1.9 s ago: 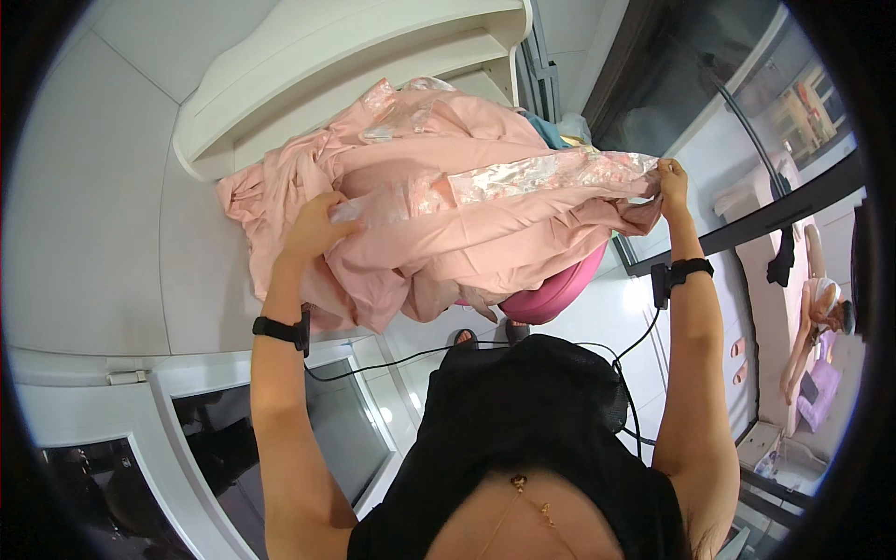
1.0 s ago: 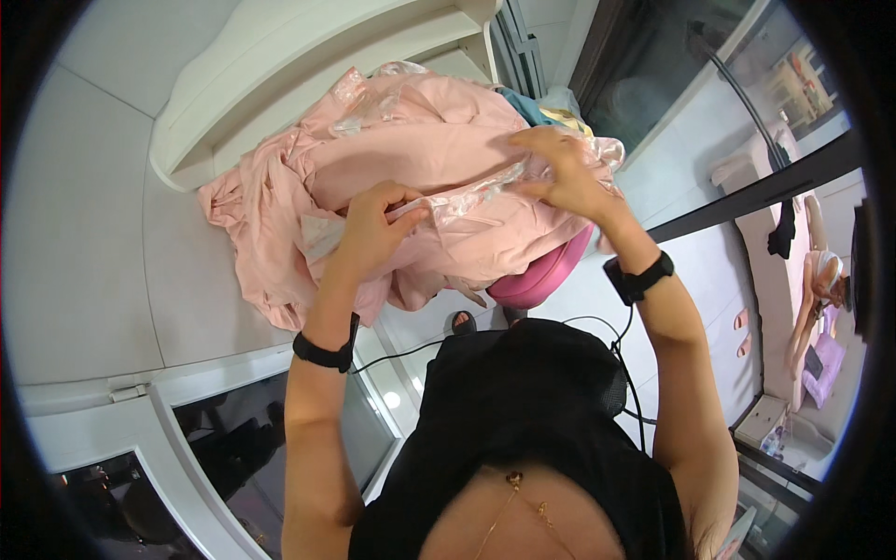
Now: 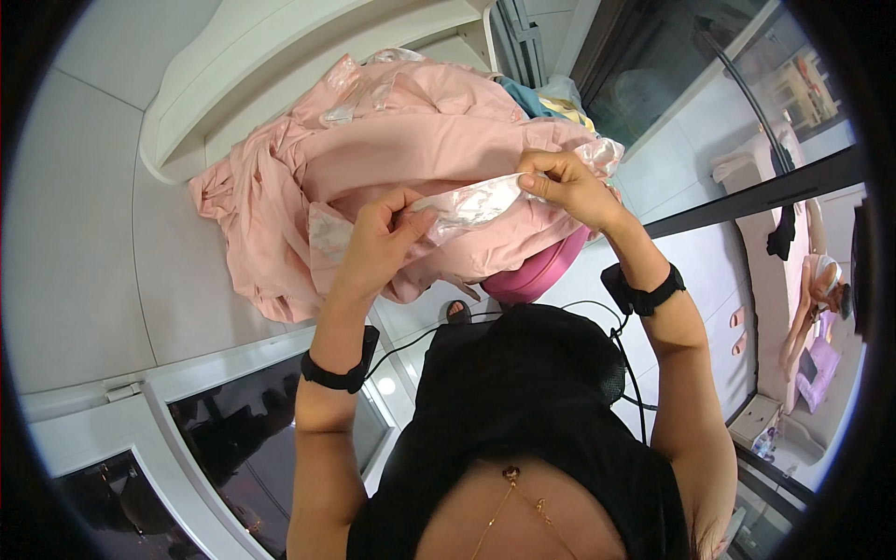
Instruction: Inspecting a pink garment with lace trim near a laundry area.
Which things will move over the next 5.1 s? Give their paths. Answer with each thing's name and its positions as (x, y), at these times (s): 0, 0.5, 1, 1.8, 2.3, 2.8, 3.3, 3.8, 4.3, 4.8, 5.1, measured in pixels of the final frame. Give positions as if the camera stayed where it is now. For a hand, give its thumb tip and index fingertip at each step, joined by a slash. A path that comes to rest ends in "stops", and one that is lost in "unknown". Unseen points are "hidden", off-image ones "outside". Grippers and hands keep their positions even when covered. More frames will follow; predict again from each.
pink fabric with shiny floral trim: (399, 185) (401, 184) (392, 186) (377, 185) (376, 192) (374, 195) (360, 190) (369, 185) (390, 179) (375, 185) (394, 172)
left hand: (431, 212)/(430, 215) (421, 174)/(421, 189) (428, 161)/(423, 169) (420, 186)/(410, 197) (323, 207)/(309, 214) (254, 217)/(253, 220) (179, 218)/(174, 229) (150, 195)/(160, 206) (178, 167)/(179, 181) (484, 126)/(481, 80) (509, 135)/(507, 127)
right hand: (519, 176)/(528, 190) (515, 148)/(529, 160) (426, 164)/(423, 153) (509, 150)/(518, 155) (588, 113)/(592, 127) (596, 102)/(599, 115) (657, 38)/(650, 41) (677, 38)/(673, 45) (646, 50)/(647, 67) (575, 80)/(576, 108) (611, 101)/(606, 125)

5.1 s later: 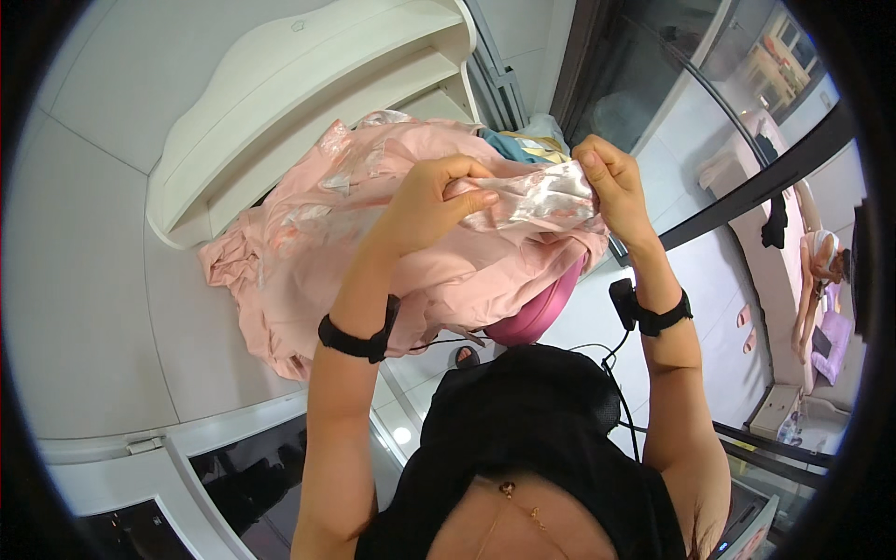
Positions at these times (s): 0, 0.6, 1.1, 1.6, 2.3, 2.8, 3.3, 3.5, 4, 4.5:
pink fabric with shiny floral trim: (392, 241) (394, 246) (400, 248) (399, 245) (399, 242) (411, 241) (402, 238) (395, 241) (369, 247) (352, 250)
left hand: (493, 194)/(491, 186) (449, 183)/(448, 189) (482, 192)/(476, 210) (441, 200)/(433, 213) (497, 228)/(488, 232) (497, 236)/(482, 248) (485, 279)/(471, 286) (495, 290)/(487, 295) (461, 307)/(448, 318) (420, 298)/(412, 314)
right hand: (582, 149)/(580, 171) (540, 150)/(548, 167) (504, 179)/(506, 194) (553, 164)/(559, 185) (555, 172)/(563, 195) (508, 234)/(515, 237) (532, 270)/(543, 268) (508, 293)/(507, 278) (519, 293)/(531, 293) (575, 229)/(578, 225)

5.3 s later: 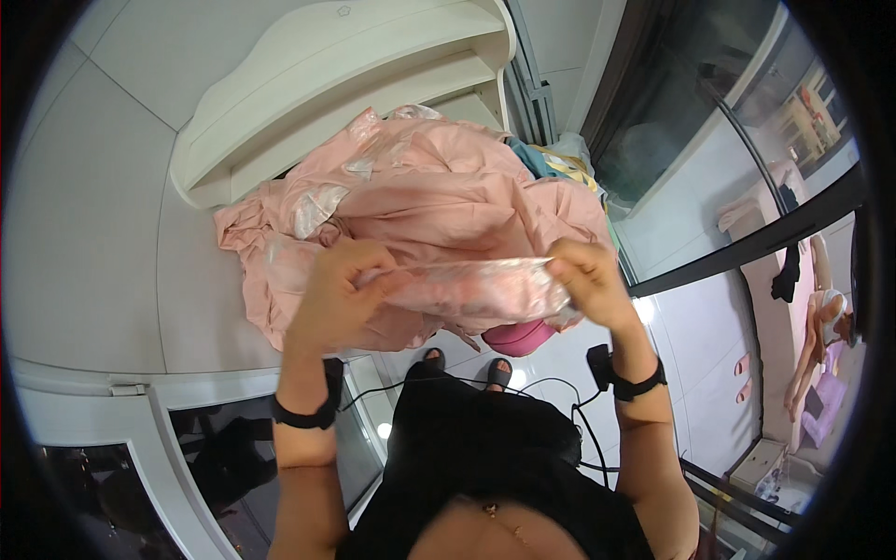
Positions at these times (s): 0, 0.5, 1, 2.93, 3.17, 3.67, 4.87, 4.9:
pink fabric with shiny floral trim: (409, 231) (387, 245) (418, 249) (436, 285) (423, 269) (434, 265) (400, 245) (401, 238)
left hand: (402, 270)/(391, 270) (275, 203)/(262, 214) (258, 207)/(257, 183) (296, 163)/(278, 173) (214, 114)/(201, 128) (270, 171)/(266, 162) (173, 143)/(187, 131) (175, 143)/(187, 131)
right hand: (549, 262)/(552, 270) (681, 192)/(675, 210) (708, 225)/(699, 223) (408, 198)/(425, 196) (408, 157)/(441, 164) (524, 177)/(528, 174) (596, 167)/(587, 174) (601, 166)/(592, 173)

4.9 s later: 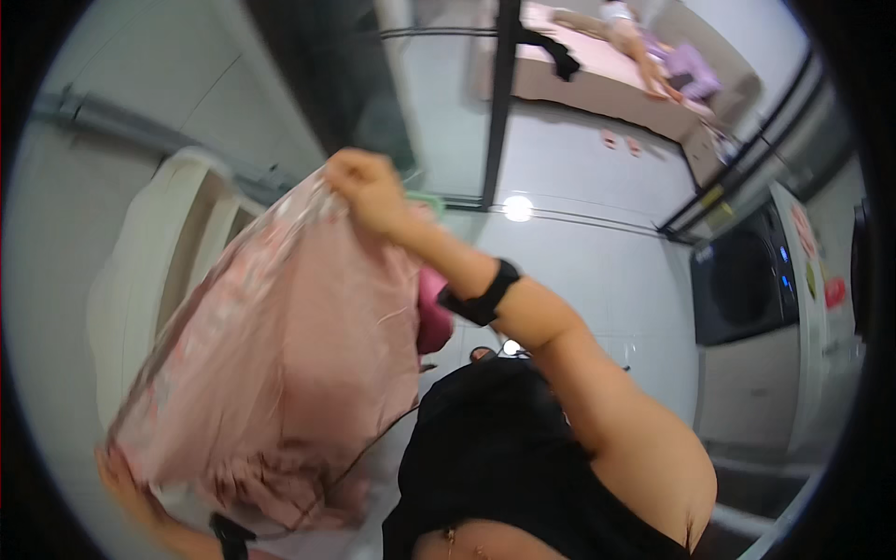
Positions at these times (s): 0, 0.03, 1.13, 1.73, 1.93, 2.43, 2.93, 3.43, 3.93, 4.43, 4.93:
pink fabric with shiny floral trim: (287, 357) (281, 352) (276, 370) (268, 375) (267, 384) (267, 389) (236, 350) (275, 352) (296, 358) (286, 368) (282, 379)
left hand: (109, 445)/(108, 430) (109, 444)/(109, 430) (147, 381)/(158, 381) (154, 369)/(168, 380) (154, 371)/(168, 382) (203, 358)/(204, 367) (98, 282)/(108, 290) (202, 326)/(192, 325) (249, 336)/(252, 314) (255, 331)/(260, 313) (256, 333)/(264, 320)
right hand: (328, 169)/(330, 180) (331, 165)/(333, 175) (378, 150)/(384, 164) (339, 195)/(333, 176) (286, 245)/(271, 221) (228, 248)/(234, 255) (264, 140)/(260, 155) (314, 121)/(307, 135) (332, 166)/(332, 177) (314, 326)/(295, 315) (306, 334)/(295, 328)

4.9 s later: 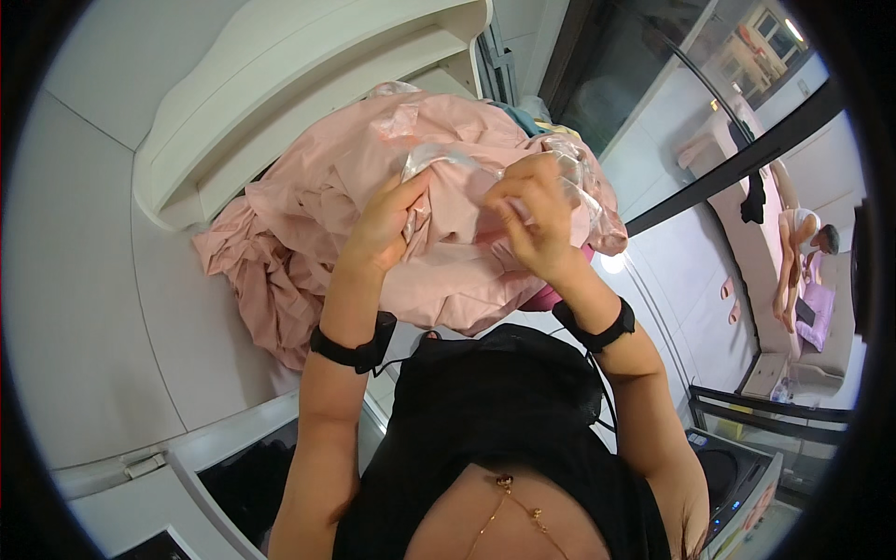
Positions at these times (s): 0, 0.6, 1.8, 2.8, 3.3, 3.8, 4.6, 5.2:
pink fabric with shiny floral trim: (406, 224) (406, 236) (407, 234) (452, 197) (443, 177) (435, 228) (436, 229) (447, 232)
left hand: (425, 166)/(439, 161) (483, 116)/(484, 117) (504, 167)/(494, 163) (323, 79)/(325, 83) (244, 52)/(249, 38) (341, 206)/(324, 198) (345, 157)/(342, 154) (380, 264)/(349, 250)
right hand: (488, 211)/(492, 199) (512, 87)/(517, 41) (491, 198)/(489, 157) (699, 87)/(684, 89) (719, 111)/(709, 110) (641, 197)/(641, 211) (631, 196)/(631, 197) (627, 186)/(623, 192)

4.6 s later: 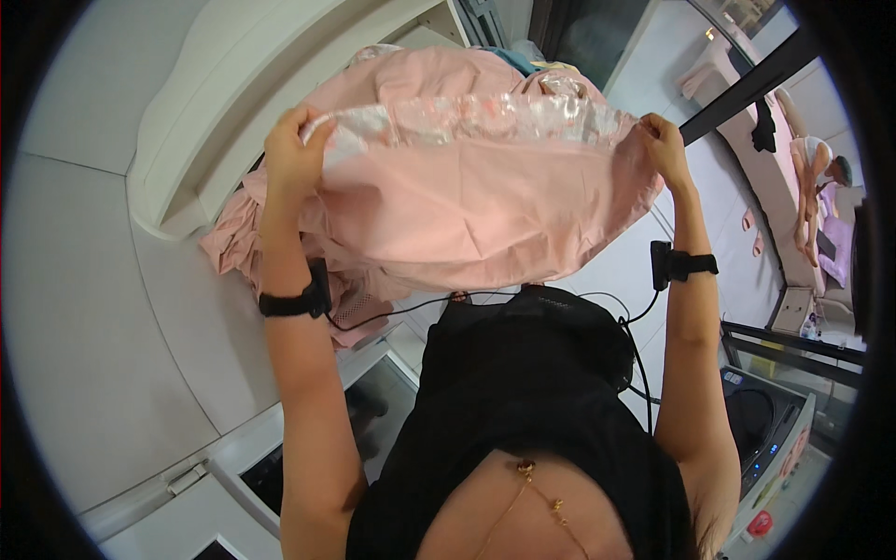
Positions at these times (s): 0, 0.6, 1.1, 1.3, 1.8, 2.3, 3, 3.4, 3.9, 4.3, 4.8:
pink fabric with shiny floral trim: (441, 182) (453, 183) (458, 183) (457, 184) (441, 178) (417, 178) (385, 183) (424, 178) (427, 171) (423, 154) (382, 171)
left hand: (332, 126)/(328, 124) (388, 227)/(354, 219) (317, 210)/(320, 211) (318, 205)/(322, 212) (334, 208)/(337, 217) (351, 219)/(348, 215) (477, 235)/(451, 188) (438, 222)/(412, 173) (441, 211)/(392, 175) (358, 184)/(312, 169) (193, 205)/(180, 210)
right hand: (639, 124)/(639, 125) (634, 113)/(630, 120) (628, 110)/(623, 118) (629, 111)/(624, 119) (619, 124)/(617, 132) (553, 162)/(573, 93) (480, 209)/(460, 176) (543, 186)/(548, 108) (556, 164)/(555, 160) (447, 222)/(420, 167) (497, 181)/(503, 118)

